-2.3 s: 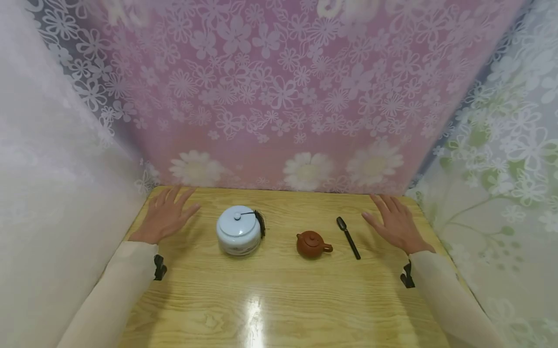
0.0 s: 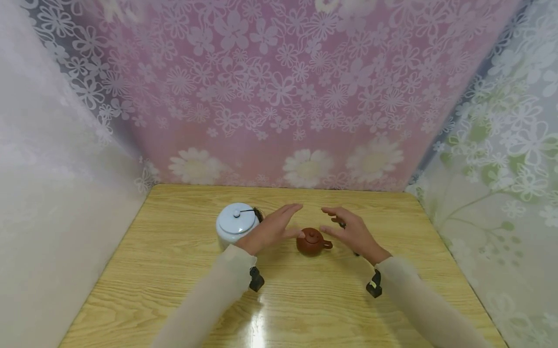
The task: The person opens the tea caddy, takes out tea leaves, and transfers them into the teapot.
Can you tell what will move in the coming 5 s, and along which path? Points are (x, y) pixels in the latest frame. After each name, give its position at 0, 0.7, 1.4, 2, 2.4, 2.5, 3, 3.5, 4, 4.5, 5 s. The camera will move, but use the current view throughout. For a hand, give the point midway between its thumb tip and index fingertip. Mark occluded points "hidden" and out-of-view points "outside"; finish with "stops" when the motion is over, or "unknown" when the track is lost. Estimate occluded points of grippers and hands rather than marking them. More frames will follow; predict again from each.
small brown clay teapot lid: (311, 236) (311, 236) (311, 236) (310, 237) (310, 235) (310, 235) (314, 233) (327, 250) (323, 268) (322, 276) (322, 276)
left hand: (310, 218) (309, 234) (312, 239) stops
right hand: (326, 218) (320, 233) (319, 235) (317, 235) (317, 235) (317, 234) (323, 232) (334, 247) (332, 264) (329, 271) (329, 268)

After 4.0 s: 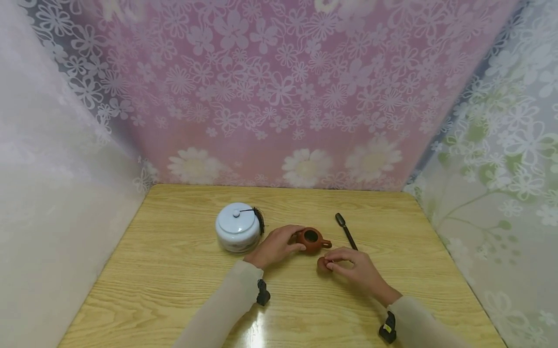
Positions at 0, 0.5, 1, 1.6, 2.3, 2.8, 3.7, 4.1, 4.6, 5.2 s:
left hand: (312, 236) (313, 237) (312, 237) (311, 226) (293, 199) (264, 197) (235, 215) (235, 220) stops
right hand: (332, 261) (329, 268) (330, 265) (330, 243) (315, 216) (302, 205) (266, 199) (249, 205) (240, 210) (235, 214)

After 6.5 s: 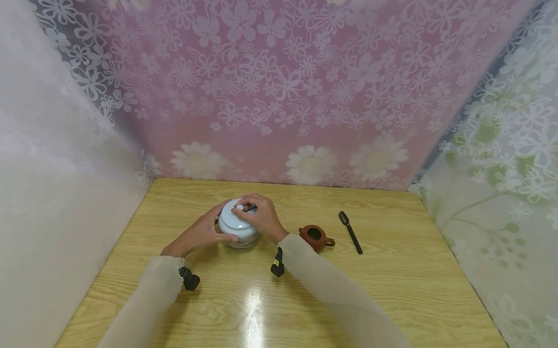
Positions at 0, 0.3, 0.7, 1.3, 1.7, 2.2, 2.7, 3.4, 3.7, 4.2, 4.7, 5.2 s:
white ceramic tea caddy lid with tassel: (238, 214) (238, 213) (238, 213) (237, 214) (238, 214) (238, 213) (238, 212) (245, 224) (251, 237) (258, 260) (255, 267) (253, 270)
right hand: (240, 209) (242, 208) (242, 208) (241, 208) (240, 211) (240, 209) (240, 210) (248, 223) (256, 237) (262, 258) (258, 266) (257, 268)

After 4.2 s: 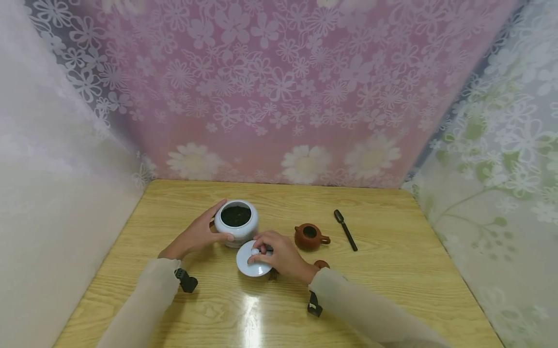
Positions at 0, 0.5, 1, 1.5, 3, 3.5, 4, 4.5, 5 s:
white ceramic tea caddy lid with tassel: (255, 258) (252, 266) stops
dark long-handled tea scoop: (345, 230) (345, 230) (345, 230) (345, 230) (347, 230) (347, 228) (346, 226) (348, 223) (349, 219)
right hand: (259, 256) (255, 264) (254, 266) (256, 259) (350, 232) (357, 236) (364, 232) (368, 225) (368, 219)

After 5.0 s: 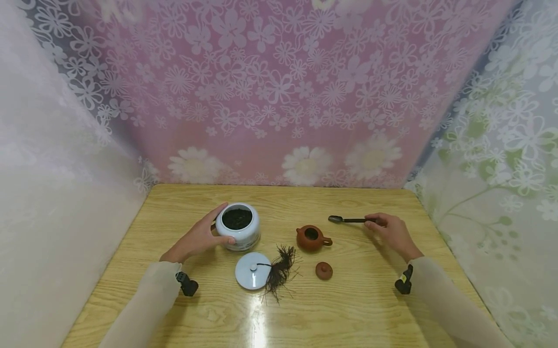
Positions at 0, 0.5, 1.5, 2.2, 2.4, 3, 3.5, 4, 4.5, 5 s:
dark long-handled tea scoop: (350, 220) (348, 210) (302, 193) (270, 200) (262, 204) (253, 208) (251, 209) (249, 209) (253, 210) (260, 206)
right hand: (369, 220) (368, 208) (323, 191) (288, 194) (277, 198) (264, 205) (256, 211) (257, 210) (265, 207) (277, 202)

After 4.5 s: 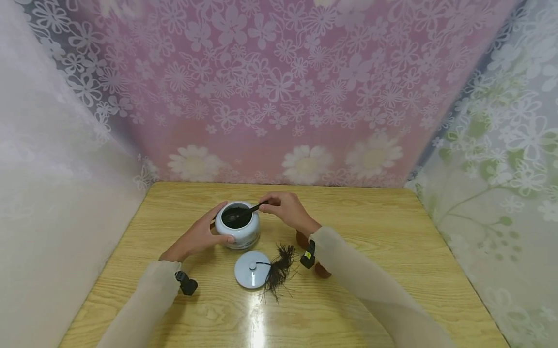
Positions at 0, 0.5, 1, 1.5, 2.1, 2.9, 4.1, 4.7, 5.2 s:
dark long-handled tea scoop: (253, 209) (260, 205) (273, 198) (300, 197) (326, 208) (332, 225) (330, 221) (315, 208) (287, 204)
right hand: (265, 206) (277, 201) (296, 194) (323, 195) (349, 206) (355, 219) (349, 215) (337, 204) (310, 199)

